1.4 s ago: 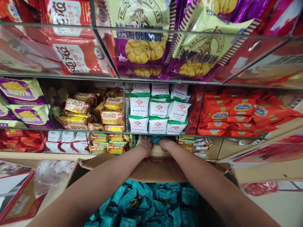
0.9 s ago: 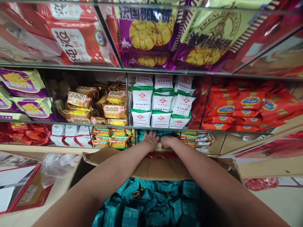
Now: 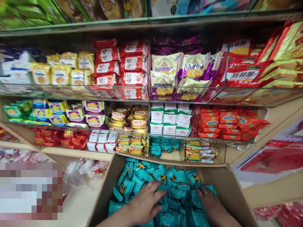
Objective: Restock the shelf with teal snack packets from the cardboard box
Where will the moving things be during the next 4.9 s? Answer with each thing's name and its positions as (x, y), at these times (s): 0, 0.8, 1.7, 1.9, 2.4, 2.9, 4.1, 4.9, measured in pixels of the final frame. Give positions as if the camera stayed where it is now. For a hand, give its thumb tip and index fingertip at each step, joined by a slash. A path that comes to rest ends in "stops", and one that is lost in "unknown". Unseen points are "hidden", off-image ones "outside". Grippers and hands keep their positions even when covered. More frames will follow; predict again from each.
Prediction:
teal snack packet: hidden (189, 212) (183, 206) (185, 205) (180, 154) (165, 152) hidden hidden
left hand: (158, 211)/(166, 199) (174, 202)/(176, 187) (186, 217)/(175, 176) (187, 215)/(179, 191) (132, 147)/(129, 151) (130, 149)/(128, 154) (130, 149)/(128, 153) (130, 148)/(130, 148)
right hand: (211, 208)/(195, 189) (195, 216)/(197, 216) (194, 212)/(188, 195) (189, 219)/(187, 204) (185, 160)/(183, 149) (166, 154)/(166, 152) (153, 184)/(151, 186) (177, 184)/(179, 188)

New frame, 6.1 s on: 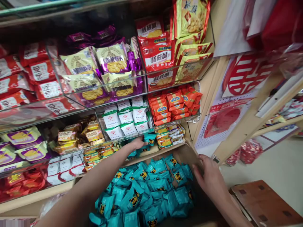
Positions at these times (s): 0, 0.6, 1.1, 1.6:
teal snack packet: (149, 138) (151, 142) (150, 142) (147, 144)
left hand: (149, 145)/(149, 139) (148, 145)/(149, 141) (149, 144)/(151, 139) (144, 151)/(144, 142)

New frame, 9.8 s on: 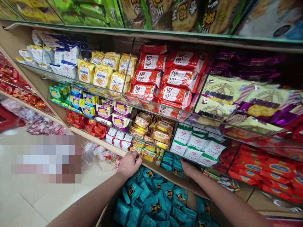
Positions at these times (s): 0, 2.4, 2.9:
teal snack packet: hidden (181, 172) (193, 162)
left hand: (140, 156)/(138, 159) (187, 177)/(177, 165) (190, 164)/(190, 160)

